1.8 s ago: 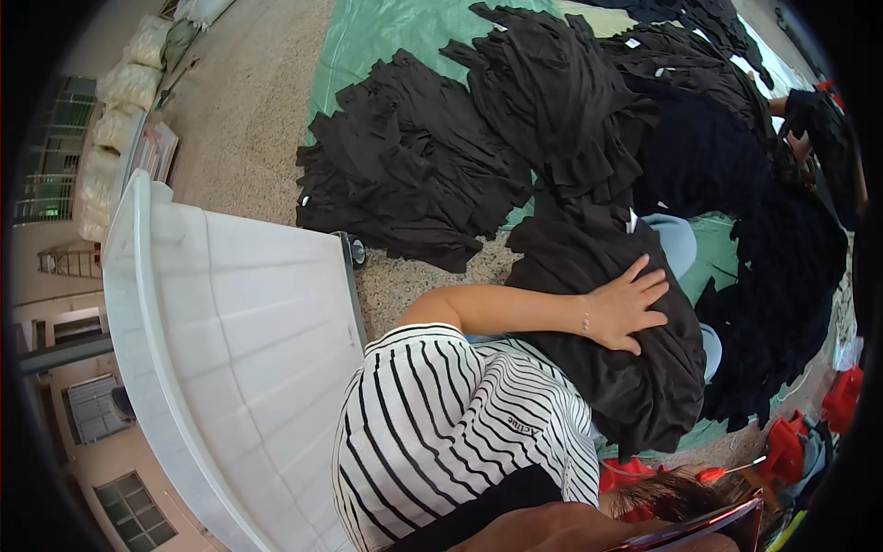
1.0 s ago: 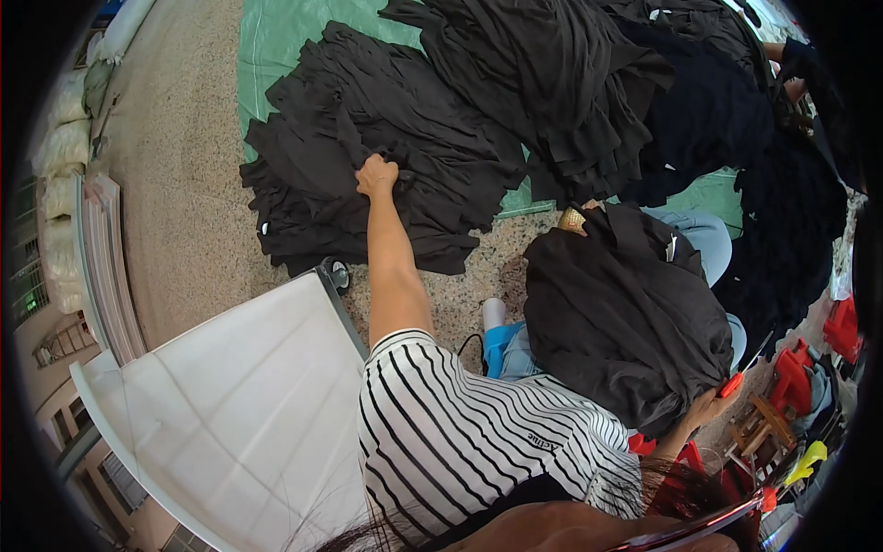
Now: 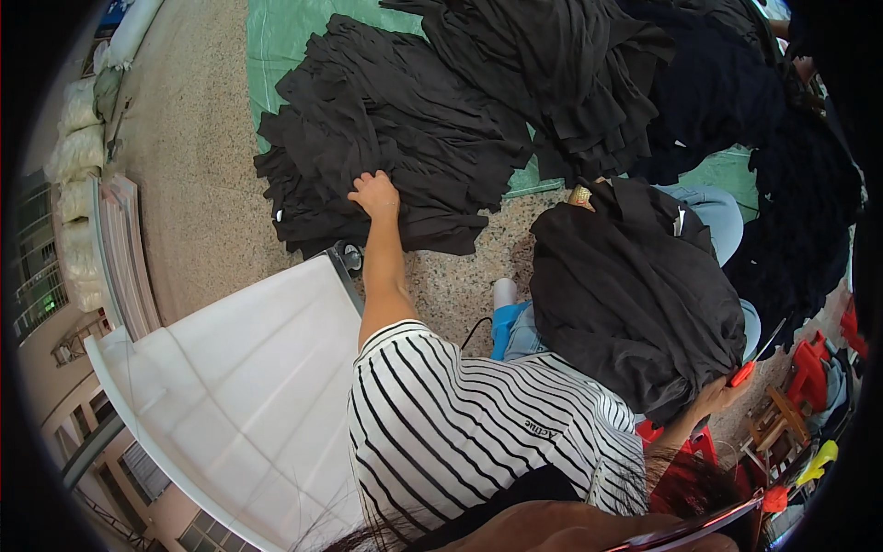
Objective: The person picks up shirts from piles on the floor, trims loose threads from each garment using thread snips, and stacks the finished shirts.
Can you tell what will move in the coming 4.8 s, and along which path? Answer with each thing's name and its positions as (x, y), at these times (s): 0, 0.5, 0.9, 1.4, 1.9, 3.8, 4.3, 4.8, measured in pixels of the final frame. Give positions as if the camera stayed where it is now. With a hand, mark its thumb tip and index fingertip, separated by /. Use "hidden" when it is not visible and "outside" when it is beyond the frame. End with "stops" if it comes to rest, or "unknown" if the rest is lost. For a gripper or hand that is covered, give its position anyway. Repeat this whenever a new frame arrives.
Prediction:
orange-handled thread snips: (749, 367) (751, 361) (750, 363) (750, 367) (751, 368) (734, 435) (700, 428) (761, 333)
dark gray shirt: (352, 159) (289, 162) (383, 188) (391, 180) (416, 116) stops
dark gray shirt: (635, 297) (635, 297) (635, 297) (635, 297) (635, 297) (738, 343) (658, 274) (650, 285)
left hand: (389, 184)/(378, 175) (175, 175)/(182, 156) (461, 234)/(457, 226) (436, 199)/(438, 185) (436, 248)/(467, 213) (708, 500)/(779, 484) (694, 321)/(725, 289) (690, 323)/(707, 311)
right hand: (732, 373)/(752, 364) (735, 370)/(755, 358) (732, 375)/(752, 362) (732, 376)/(753, 365) (734, 379)/(754, 367) (729, 423)/(737, 430) (696, 420)/(702, 423) (749, 342)/(758, 335)

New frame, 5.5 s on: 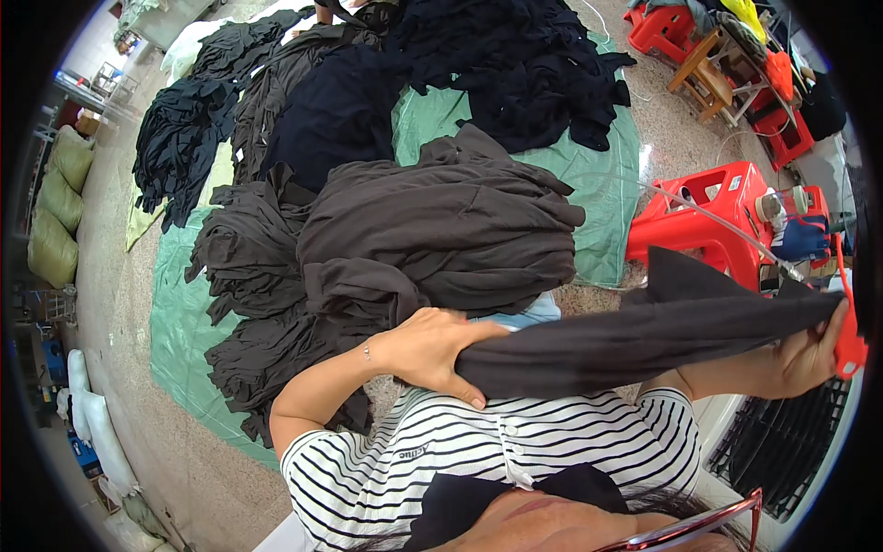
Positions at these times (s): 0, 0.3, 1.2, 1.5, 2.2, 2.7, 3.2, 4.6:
orange-handled thread snips: (847, 320) (803, 141) (600, 210) (550, 236) (522, 225) (531, 208) (541, 193) (555, 245)
dark gray shirt: (566, 348) (481, 179) (451, 263) (446, 261) (445, 263) (442, 262) (443, 256) (446, 269)
left hand: (478, 402)/(500, 322) (241, 247)/(254, 191) (401, 219)/(401, 213) (458, 194)/(462, 184) (450, 205)/(449, 199) (456, 184)/(456, 168) (465, 174)/(468, 164) (462, 232)/(460, 211)
right hand: (843, 306)/(849, 298) (782, 127)/(797, 110) (592, 232)/(603, 192) (548, 256)/(562, 234) (527, 243)/(561, 233) (531, 227)/(565, 222) (539, 208)/(570, 204) (558, 263)/(586, 252)

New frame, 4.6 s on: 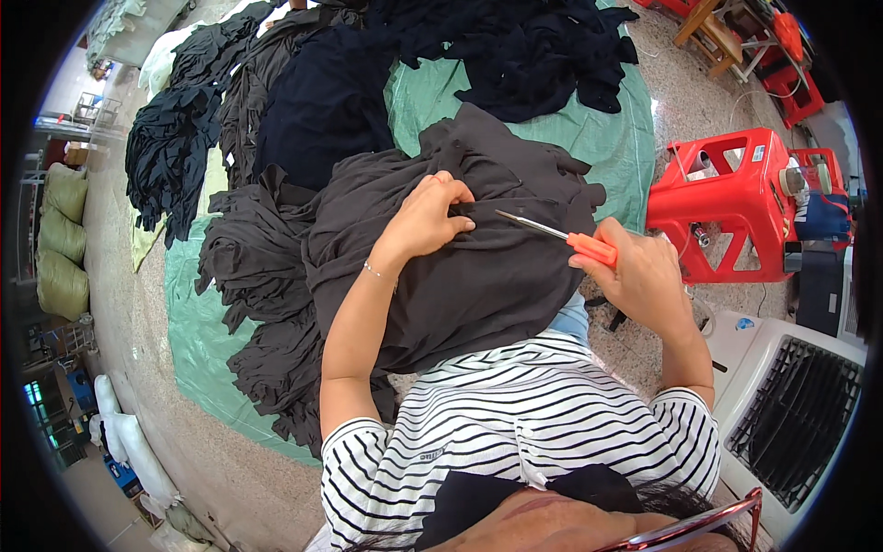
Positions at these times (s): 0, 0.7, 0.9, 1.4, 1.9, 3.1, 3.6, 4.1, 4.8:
orange-handled thread snips: (571, 240) (572, 241) (609, 243) (601, 256) (662, 216) (625, 144) (617, 171) (620, 197) (615, 143)
dark gray shirt: (455, 269) (458, 270) (467, 268) (480, 263) (438, 221) (128, 310) (277, 270) stops
dark gray shirt: hidden hidden hidden hidden hidden (444, 232) (461, 243) (459, 232) (469, 226)
left hand: (469, 226)/(465, 202) (478, 224)/(470, 207) (514, 224)/(504, 209) (510, 209)/(511, 211) (374, 109)/(400, 120) unknown
right hand: (576, 261)/(606, 246) (573, 263)/(605, 250) (606, 265)/(634, 256) (601, 274)/(631, 268) (649, 228)/(664, 228) (617, 154)/(624, 149) (608, 192)/(621, 175) (605, 217)/(623, 189) (595, 175)/(622, 133)

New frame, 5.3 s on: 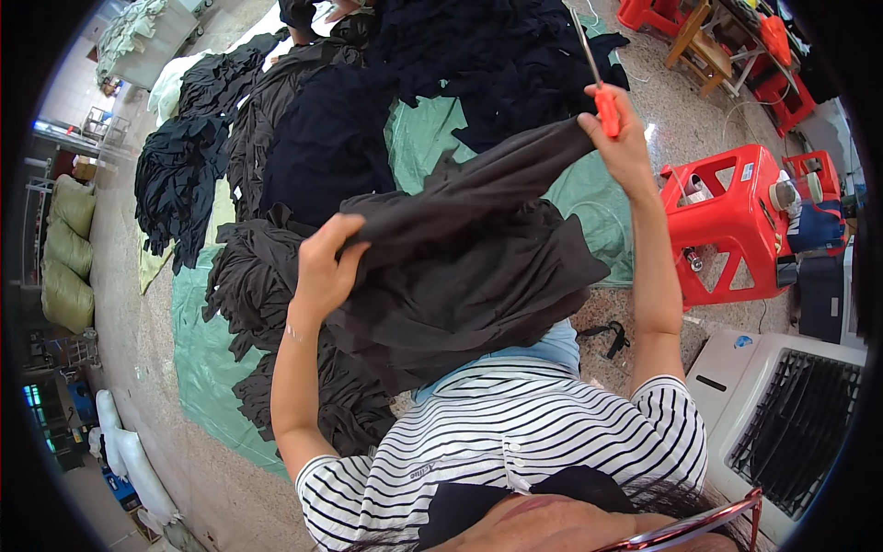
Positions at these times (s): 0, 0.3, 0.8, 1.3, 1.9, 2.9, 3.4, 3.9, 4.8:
orange-handled thread snips: (603, 94) (619, 17) (612, 244) (596, 349) (580, 341) (629, 309) (560, 308) (549, 313) (550, 306)
dark gray shirt: (462, 221) (397, 178) (439, 267) (452, 288) (452, 290) (442, 260) stops
left hand: (361, 240)/(362, 223) (210, 204)/(207, 181) (417, 390)/(414, 380) (506, 298)/(493, 296) (504, 287)/(494, 286) (558, 343)/(562, 326) (462, 302)/(465, 284) (463, 298)/(458, 289) (472, 297)/(458, 281)
right hand: (580, 117)/(591, 90) (584, 25)/(591, 1) (604, 267)/(611, 230) (597, 368)/(614, 341) (586, 360)/(612, 346) (624, 324)/(648, 319) (564, 326)/(586, 313) (555, 332)/(579, 316) (555, 325)/(581, 313)

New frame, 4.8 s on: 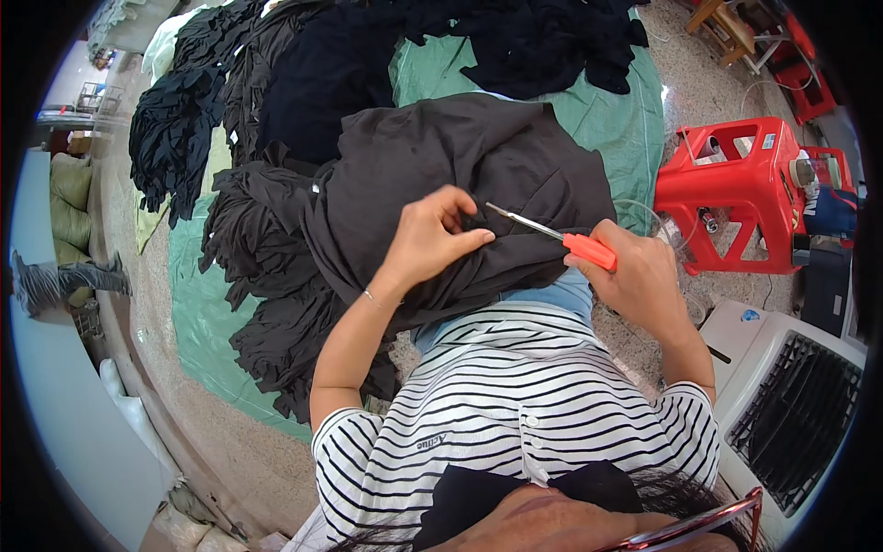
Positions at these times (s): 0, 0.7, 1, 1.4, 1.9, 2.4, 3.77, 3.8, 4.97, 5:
orange-handled thread snips: (567, 240) (554, 212) (536, 208) (529, 203) (546, 189) (681, 180) (637, 124) (634, 125) (636, 160) (632, 163)
dark gray shirt: (448, 200) (452, 207) (447, 207) (446, 202) (448, 204) (461, 200) (180, 255) (201, 253) (261, 230) (261, 230)
dark gray shirt: hidden hidden hidden hidden hidden hidden (464, 220) (464, 220) (488, 205) (486, 203)
left hand: (480, 229)/(465, 212) (445, 144)/(447, 160) (430, 132)/(434, 146) (426, 140)/(429, 148) (435, 142)/(439, 151) (557, 261)/(600, 190) (80, 247)/(80, 235) (107, 232)/(108, 222) (480, 261)/(482, 244) (481, 259)/(483, 243)
right hand: (571, 262)/(601, 250) (557, 230)/(583, 222) (542, 227)/(573, 220) (534, 223)/(571, 217) (545, 208)/(579, 202) (667, 187)/(679, 199) (625, 132)/(634, 124) (622, 134)/(631, 125) (620, 184)/(638, 155) (615, 187)/(634, 158)

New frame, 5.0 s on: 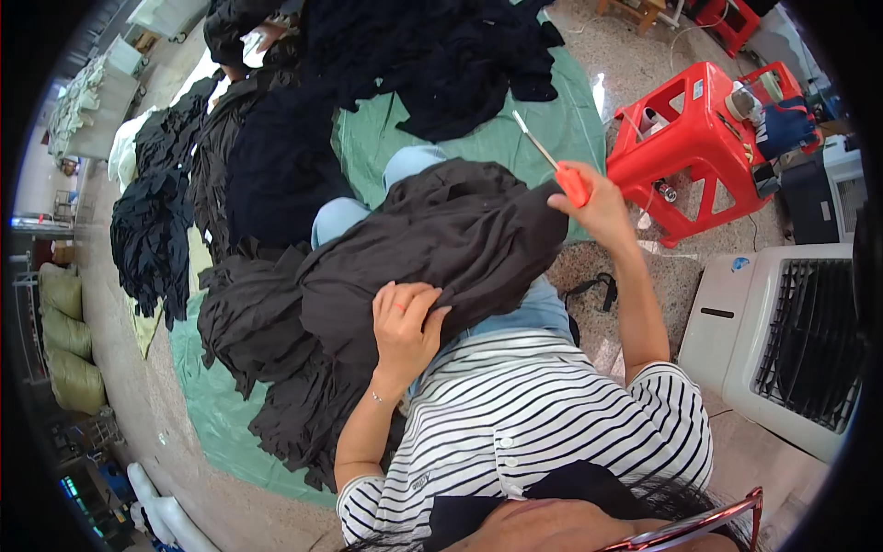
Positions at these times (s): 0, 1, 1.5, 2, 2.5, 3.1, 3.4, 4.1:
orange-handled thread snips: (561, 172) outside (659, 22) (576, 202) (513, 246) (508, 241) (527, 222) (522, 219)
dark gray shirt: (439, 253) (448, 187) (338, 213) (427, 276) (428, 273) (425, 269) (424, 270) (425, 277)
left hand: (442, 307)/(438, 293) (299, 256)/(284, 247) (241, 348)/(209, 353) (382, 279)/(380, 276) (418, 214)/(418, 217) (426, 214)/(425, 223) (435, 183)/(435, 172) (444, 191)/(443, 184)

